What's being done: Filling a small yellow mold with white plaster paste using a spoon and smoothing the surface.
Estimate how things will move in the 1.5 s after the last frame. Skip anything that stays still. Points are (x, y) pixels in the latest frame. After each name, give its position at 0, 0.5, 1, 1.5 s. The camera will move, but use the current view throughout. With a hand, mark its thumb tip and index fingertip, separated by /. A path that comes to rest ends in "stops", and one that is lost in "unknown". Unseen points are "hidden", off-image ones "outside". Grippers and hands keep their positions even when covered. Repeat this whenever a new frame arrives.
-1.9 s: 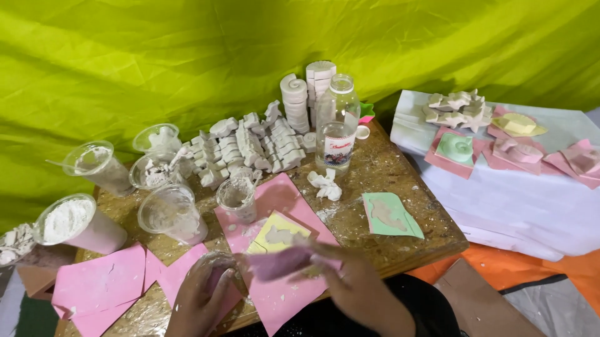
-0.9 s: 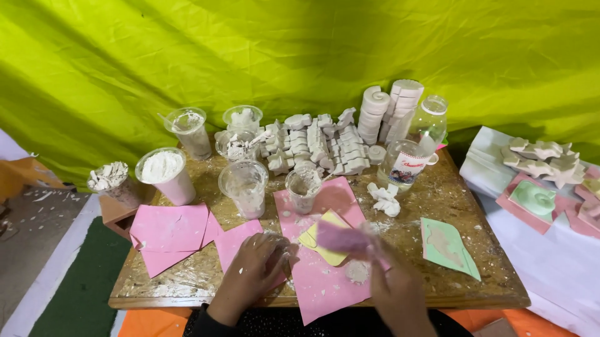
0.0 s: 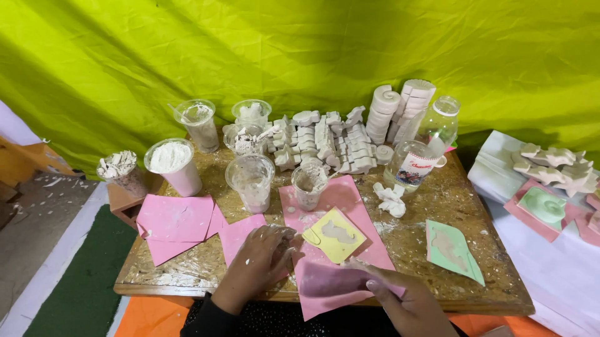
pink paper sheet: (336, 279) (342, 293) (340, 282) (333, 264)
left hand: (297, 256)/(294, 236) (294, 255)/(291, 241) (294, 256)/(291, 239) (286, 268)/(292, 239)
right hand: (377, 274)/(354, 270) (374, 292)/(358, 273) (364, 291)/(348, 268) (360, 281)/(354, 256)

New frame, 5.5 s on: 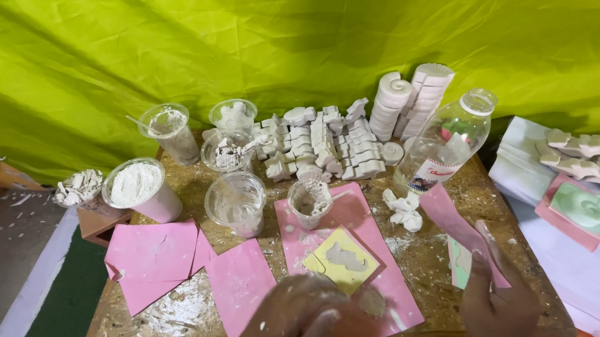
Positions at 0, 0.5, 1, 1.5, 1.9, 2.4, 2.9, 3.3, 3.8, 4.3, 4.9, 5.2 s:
pink paper sheet: (457, 229) (455, 231) (475, 235) (443, 237) (467, 235) (459, 234) (458, 238) (473, 236) (459, 237) (484, 238) (421, 252) (470, 233)
right hand: (478, 254)/(487, 230) (464, 253)/(467, 235) (470, 257)/(480, 242) (448, 265)/(436, 243) (465, 258)/(461, 245) (462, 268)/(462, 251) (466, 277)/(451, 281) (473, 263)/(469, 267) (464, 266)/(472, 245) (479, 264)/(475, 276) (446, 293)/(443, 264) (479, 260)/(481, 236)

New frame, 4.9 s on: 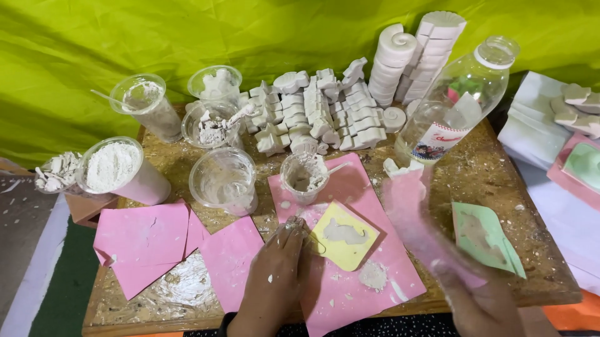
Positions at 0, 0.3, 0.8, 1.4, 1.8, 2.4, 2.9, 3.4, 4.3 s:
pink paper sheet: (422, 225) (477, 202) (486, 202) (484, 212) (465, 210) (469, 216) (450, 227) (365, 250) (396, 254)
left hand: (308, 254)/(304, 238) (306, 251)/(305, 240) (306, 251)/(305, 230) (311, 250)/(305, 245) (307, 251)/(304, 229) (306, 251)/(304, 227) (306, 252)/(305, 229) (302, 250)/(301, 231) (309, 272)/(303, 228)
right hand: (448, 267)/(446, 236) (486, 231)/(489, 204) (494, 231)/(492, 232) (485, 244)/(483, 267) (479, 243)/(483, 212) (468, 252)/(455, 247) (453, 258)/(449, 213) (403, 287)/(381, 243) (428, 280)/(407, 248)

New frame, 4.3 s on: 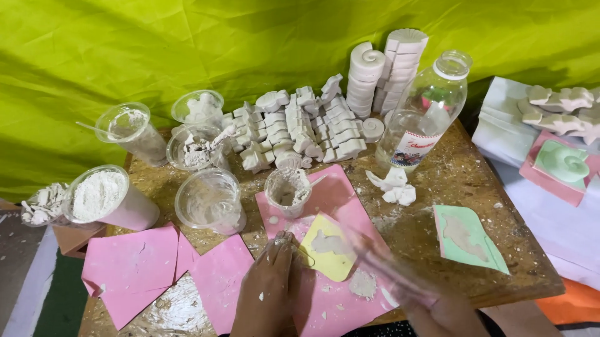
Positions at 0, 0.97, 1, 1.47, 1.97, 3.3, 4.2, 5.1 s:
pink paper sheet: (380, 260) (334, 290) (316, 320) (399, 322) (423, 233) (396, 276) (383, 256) (442, 206)
left hand: (300, 285)/(292, 241) (305, 275)/(295, 241) (305, 275)/(295, 243) (298, 265)/(294, 245) (295, 267)/(292, 248) (300, 265)/(295, 248) (303, 268)/(296, 241) (297, 270)/(295, 239)
right hand: (410, 283)/(390, 254) (374, 289)/(357, 293) (375, 296)/(355, 287) (424, 323)/(386, 301) (449, 242)/(433, 208) (420, 289)/(402, 247) (410, 272)/(402, 226) (454, 232)/(447, 203)

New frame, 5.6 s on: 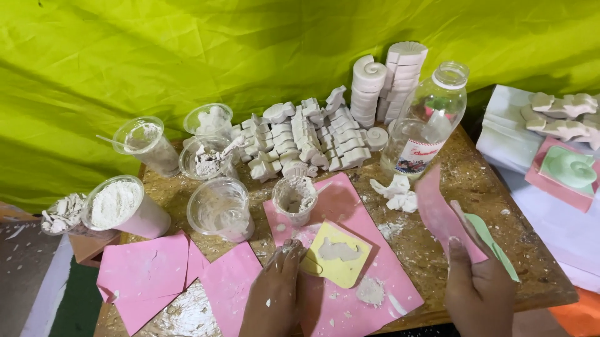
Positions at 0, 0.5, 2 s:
pink paper sheet: (442, 215) (439, 237) (474, 240)
right hand: (447, 244)/(443, 208) (437, 260)/(430, 224) (502, 236)/(550, 203)

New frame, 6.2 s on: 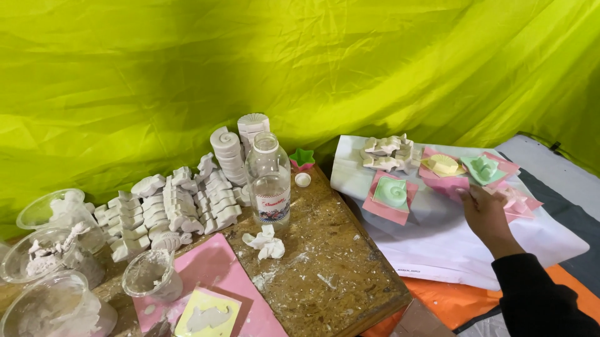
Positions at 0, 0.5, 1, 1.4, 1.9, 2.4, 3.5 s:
pink paper with a wet spot: (452, 192) (482, 180) (373, 271) (334, 284) (358, 272) (369, 231) (288, 247)
pink mold: (455, 185) hidden hidden hidden (323, 279) (337, 278) (337, 278)
right hand: (461, 190)/(455, 200) (510, 171)/(493, 179) (384, 242)/(363, 246) (337, 250)/(334, 261) (356, 239)/(355, 236) (379, 224)/(368, 233) outside/(235, 320)

